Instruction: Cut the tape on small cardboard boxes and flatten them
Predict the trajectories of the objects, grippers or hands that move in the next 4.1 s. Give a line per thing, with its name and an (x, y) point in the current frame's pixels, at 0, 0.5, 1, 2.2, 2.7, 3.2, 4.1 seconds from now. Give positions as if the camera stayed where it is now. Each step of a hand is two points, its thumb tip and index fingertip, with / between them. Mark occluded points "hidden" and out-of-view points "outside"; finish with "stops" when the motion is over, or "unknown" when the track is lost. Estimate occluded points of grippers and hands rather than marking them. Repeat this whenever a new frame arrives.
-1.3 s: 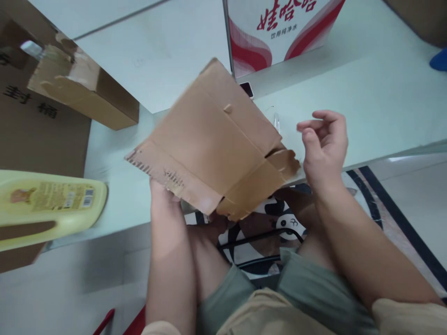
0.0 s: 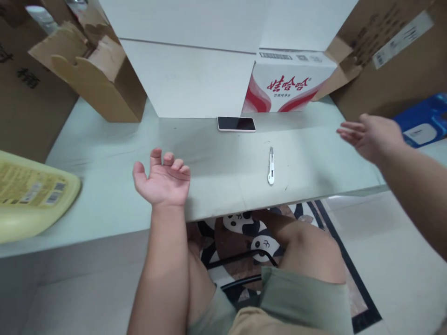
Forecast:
small brown cardboard box: (99, 79) (99, 79) (103, 92) (240, 182) (234, 186) (259, 136) (232, 181)
left hand: (130, 160)/(154, 153) (108, 174)/(116, 169) (100, 174)/(102, 170) (206, 153)/(203, 148) (199, 159)/(208, 151) unknown
right hand: (351, 106)/(358, 117) (205, 143)/(200, 139) (99, 96)/(95, 98) (279, 180)/(289, 164) (293, 185)/(285, 169) (282, 192)/(275, 165) (263, 183)/(262, 172)

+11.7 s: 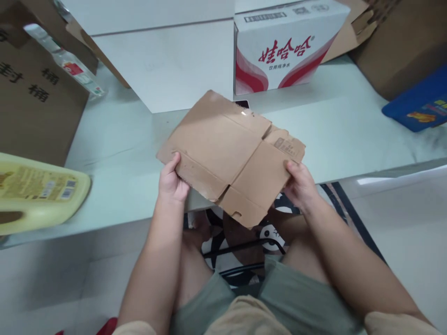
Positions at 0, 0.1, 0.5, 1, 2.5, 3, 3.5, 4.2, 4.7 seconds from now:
small brown cardboard box: (232, 156) (231, 149) (366, 111) (328, 48) stops
small brown cardboard box: (105, 58) (105, 58) (105, 58) (105, 58) (105, 58) (53, 113) (49, 132) (205, 175) (207, 163)
left hand: (181, 151)/(182, 149) (179, 149)/(181, 145) (175, 147)/(187, 149) (174, 141)/(184, 149) (125, 166)/(129, 168) (131, 164)/(129, 166) (95, 184)/(96, 187) (122, 153)/(151, 142) (175, 148)/(162, 140)
right hand: (280, 164)/(278, 167) (273, 173)/(275, 177) (357, 164)/(368, 176) unknown

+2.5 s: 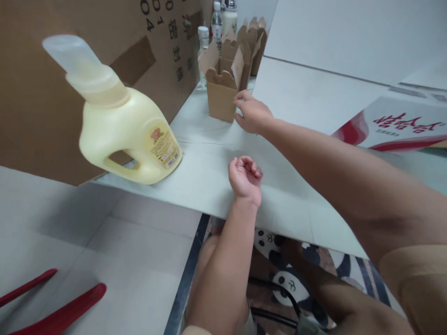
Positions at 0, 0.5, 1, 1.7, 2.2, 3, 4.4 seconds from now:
small brown cardboard box: (224, 87) (215, 94) (226, 109) (333, 209) (311, 213) (314, 216) (329, 202)
left hand: (236, 158)/(249, 164) (238, 157)/(244, 160) (214, 163)/(217, 167) (299, 160)/(302, 156) (320, 171)/(302, 157) (311, 186)/(310, 177) (333, 204)/(320, 172)
right hand: (237, 114)/(232, 109) (227, 100)/(220, 101) (239, 128)/(230, 130) (388, 221)/(402, 207) (387, 259)/(369, 229) (404, 246)/(399, 225) (432, 254)/(403, 206)

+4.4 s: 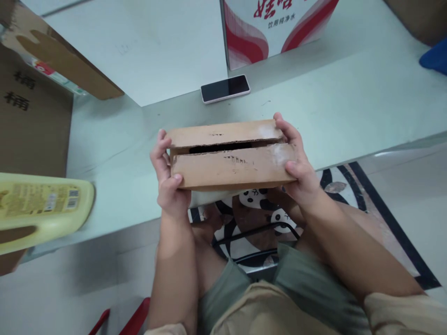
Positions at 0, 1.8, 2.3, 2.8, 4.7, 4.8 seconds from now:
small brown cardboard box: (229, 156) (233, 126) (235, 130) (268, 122) (227, 140) (226, 140)
white utility knife: hidden hidden hidden hidden (334, 194) (312, 199)
right hand: (284, 170)/(272, 125) (281, 194)/(269, 140) (277, 150)/(276, 157) (290, 154)/(280, 156) (299, 193)/(295, 178) (278, 196)/(266, 180)

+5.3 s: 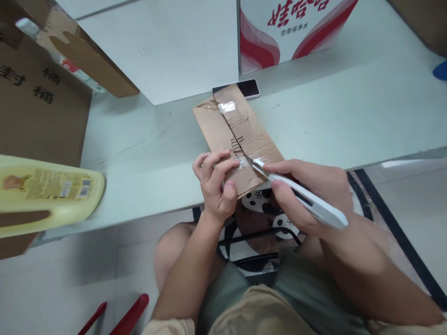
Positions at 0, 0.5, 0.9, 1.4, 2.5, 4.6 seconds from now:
small brown cardboard box: (237, 138) (241, 139) (244, 139) (220, 131) (226, 139) (227, 169)
white utility knife: (300, 194) (351, 197) (300, 148) (300, 147) (290, 131) (290, 131)
left hand: (231, 181)/(241, 166) (233, 180)/(240, 165) (251, 186)/(247, 164) (214, 174)/(220, 156) (199, 169)/(195, 158) unknown
right hand: (272, 182)/(259, 179) (332, 191)/(307, 189) (280, 158)/(291, 134) (278, 163)/(294, 139) (266, 167)/(259, 148) (292, 148)/(288, 154)

